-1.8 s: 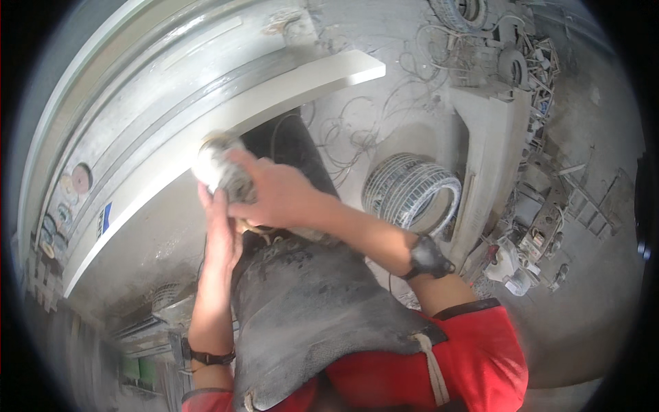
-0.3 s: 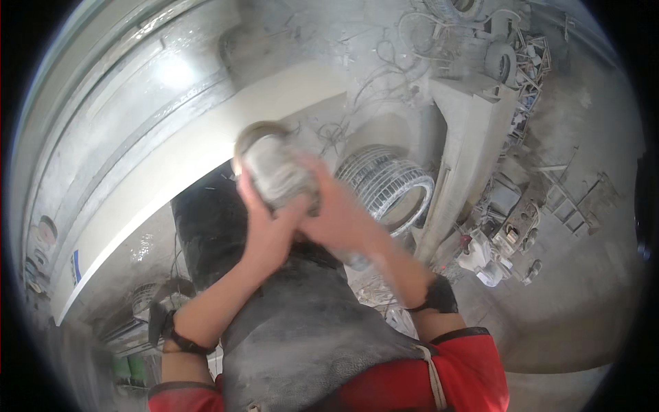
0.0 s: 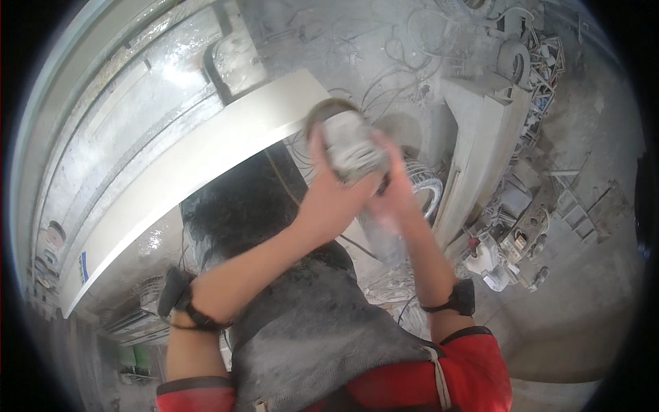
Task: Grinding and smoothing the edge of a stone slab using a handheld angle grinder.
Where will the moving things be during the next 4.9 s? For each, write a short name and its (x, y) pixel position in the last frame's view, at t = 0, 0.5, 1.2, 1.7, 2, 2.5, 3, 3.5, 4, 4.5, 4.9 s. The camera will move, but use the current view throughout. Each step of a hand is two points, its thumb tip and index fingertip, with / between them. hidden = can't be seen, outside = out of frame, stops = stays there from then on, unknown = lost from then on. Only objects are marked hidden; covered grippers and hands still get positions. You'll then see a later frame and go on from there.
handheld angle grinder: (355, 157) (368, 153) (145, 265) (316, 177) (370, 151) (157, 261) (119, 286) (234, 223) (108, 293) (97, 301) (164, 259)
thin yellowish water hose: (285, 185) (280, 193) (197, 240) (249, 199) (267, 196) hidden hidden hidden hidden hidden hidden
left hand: (367, 179)/(308, 140) (379, 171)/(317, 132) (156, 283)/(140, 251) (327, 198)/(277, 153) (378, 170)/(320, 119) (165, 275)/(143, 237) (124, 299)/(115, 269) (233, 249)/(207, 183) (111, 305)/(100, 270) (99, 309)/(89, 283) (166, 280)/(150, 225)
right hand: (346, 193)/(364, 134) (360, 184)/(376, 128) (161, 296)/(143, 249) (318, 208)/(331, 149) (366, 170)/(384, 126) (164, 284)/(155, 240) (133, 308)/(117, 272) (226, 237)/(247, 196) (115, 310)/(104, 279) (105, 319)/(94, 290) (165, 276)/(168, 241)

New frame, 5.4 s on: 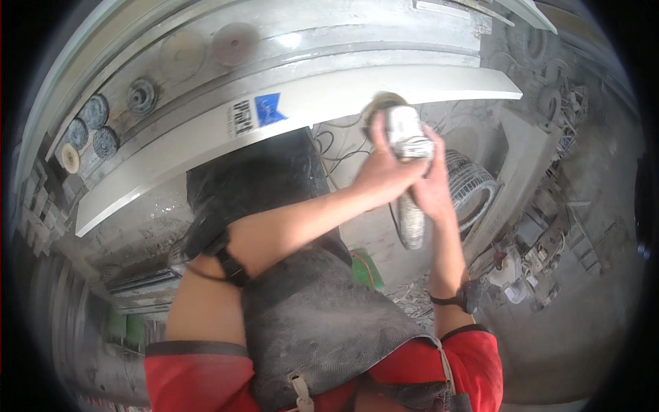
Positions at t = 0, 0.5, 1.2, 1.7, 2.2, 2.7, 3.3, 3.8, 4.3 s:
handheld angle grinder: (410, 144) (141, 223) (395, 148) (256, 184) (107, 242) (252, 183) (106, 242) (102, 251) (93, 254)
thin yellowish water hose: (326, 170) (214, 222) hidden hidden (162, 253) hidden hidden hidden hidden
left hand: (418, 160)/(369, 117) (149, 235)/(139, 204) (396, 165)/(356, 119) (262, 204)/(229, 155) (110, 254)/(106, 225) (256, 205)/(232, 154) (109, 255)/(106, 223) (105, 264)/(101, 225) (96, 265)/(91, 238)
right hand: (399, 160)/(418, 125) (151, 252)/(147, 203) (376, 166)/(405, 131) (250, 210)/(275, 161) (116, 269)/(106, 227) (237, 205)/(268, 162) (107, 264)/(103, 226) (100, 269)/(97, 236) (98, 273)/(90, 239)

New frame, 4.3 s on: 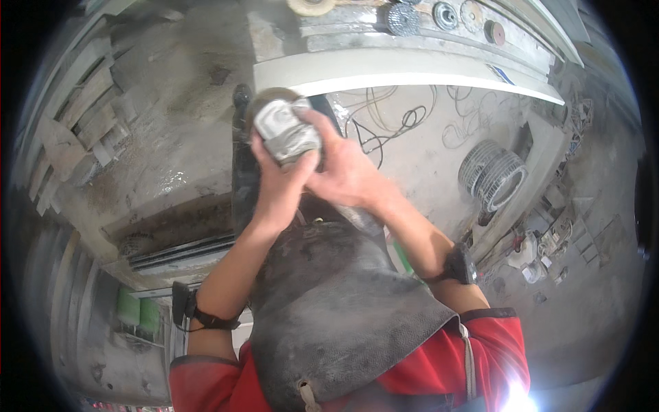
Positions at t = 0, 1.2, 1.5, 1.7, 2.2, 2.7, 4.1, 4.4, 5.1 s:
handheld angle grinder: (290, 137) (320, 133) (300, 130) (396, 112) (504, 109) (374, 125) (322, 125) (300, 127) (406, 114)
left hand: (309, 150)/(263, 122) (339, 148)/(281, 113) (318, 144)/(280, 114) (409, 129)/(364, 93) (514, 123)/(480, 89) (389, 156)/(342, 101) (335, 151)/(290, 96) (320, 153)/(269, 104) (416, 141)/(389, 78)
right hand: (298, 167)/(306, 109) (318, 159)/(337, 102) (314, 163)/(320, 107) (404, 141)/(413, 97) (501, 119)/(511, 104) (361, 153)/(393, 112) (310, 146)/(344, 107) (293, 152)/(315, 110) (387, 127)/(417, 105)

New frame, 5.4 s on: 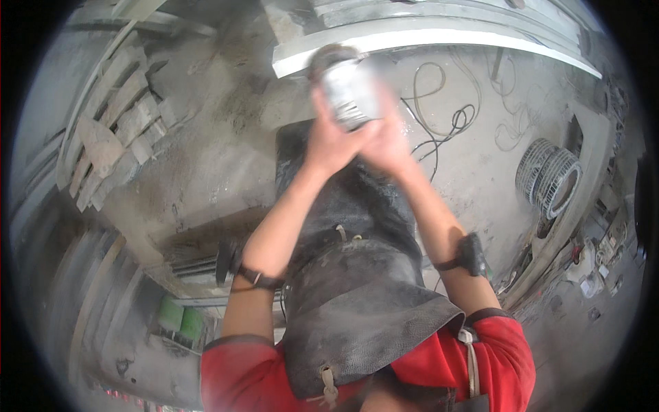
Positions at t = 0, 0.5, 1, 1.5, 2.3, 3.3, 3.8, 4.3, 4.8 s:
handheld angle grinder: (350, 95) (439, 77) (529, 86) (454, 66) (533, 70) (579, 100) (539, 70) (576, 79) (574, 81)
left hand: (377, 122)/(330, 77) (461, 107)/(416, 52) (539, 109)/(514, 56) (469, 92)/(431, 52) (542, 95)/(521, 50) (588, 112)/(566, 75) (548, 76)/(515, 58) (586, 87)/(556, 67) (584, 86)/(551, 66)
right hand: (351, 124)/(374, 79) (431, 103)/(454, 72) (520, 93)/(532, 84) (465, 95)/(470, 60) (531, 87)/(537, 70) (577, 106)/(584, 95) (554, 88)/(539, 60) (581, 90)/(579, 73) (576, 91)/(574, 73)

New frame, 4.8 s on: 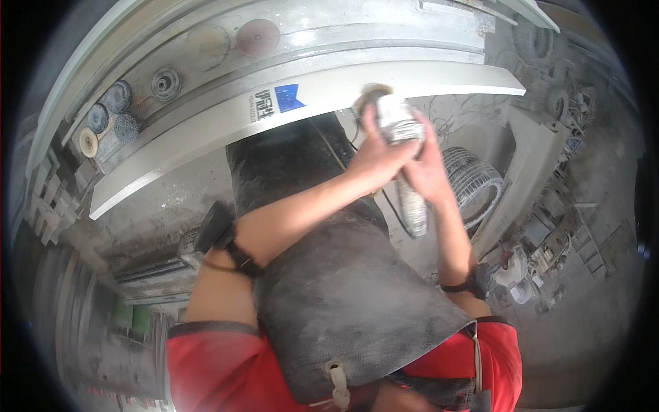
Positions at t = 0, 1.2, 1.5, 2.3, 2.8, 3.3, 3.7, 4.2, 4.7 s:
handheld angle grinder: (401, 129) (267, 162) (372, 131) (468, 143) (310, 180) (211, 203) (108, 203) (124, 255) (155, 287)
thin yellowish water hose: (336, 157) hidden hidden hidden (151, 226) (116, 231) (107, 239) (90, 233) (91, 226)
left hand: (413, 140)/(362, 109) (280, 177)/(252, 146) (385, 147)/(344, 113) (322, 121)/(323, 90) (158, 236)/(146, 218) (119, 239)/(112, 221) (106, 243)/(102, 225) (87, 239)/(91, 224) (89, 233)/(95, 218)
right hand: (393, 148)/(415, 111) (275, 196)/(285, 144) (372, 164)/(388, 119) (475, 148)/(478, 131) (320, 208)/(338, 156) (209, 223)/(217, 174) (109, 226)/(106, 173) (117, 268)/(131, 241) (149, 297)/(167, 284)

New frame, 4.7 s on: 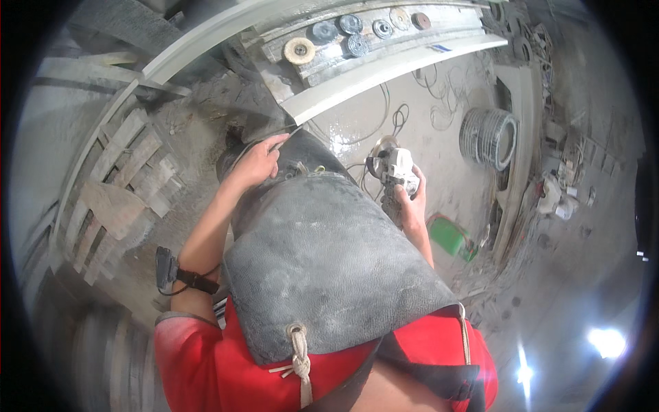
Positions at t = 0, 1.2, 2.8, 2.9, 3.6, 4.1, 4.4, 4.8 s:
handheld angle grinder: (398, 175) (264, 110) (282, 103) (283, 105) (277, 100) (284, 105) (286, 98) (279, 97)
thin yellowish water hose: (276, 146) (342, 187) (344, 181) stops
left hand: (274, 153)/(285, 137) (339, 151)/(328, 142) (338, 142)/(328, 135) stops
right hand: (395, 187)/(411, 166) (278, 108)/(251, 106) (296, 97)/(268, 102) (297, 96)/(268, 104) (287, 97)/(264, 97) (302, 92)/(268, 107) (307, 83)/(270, 103) (297, 86)/(264, 101)

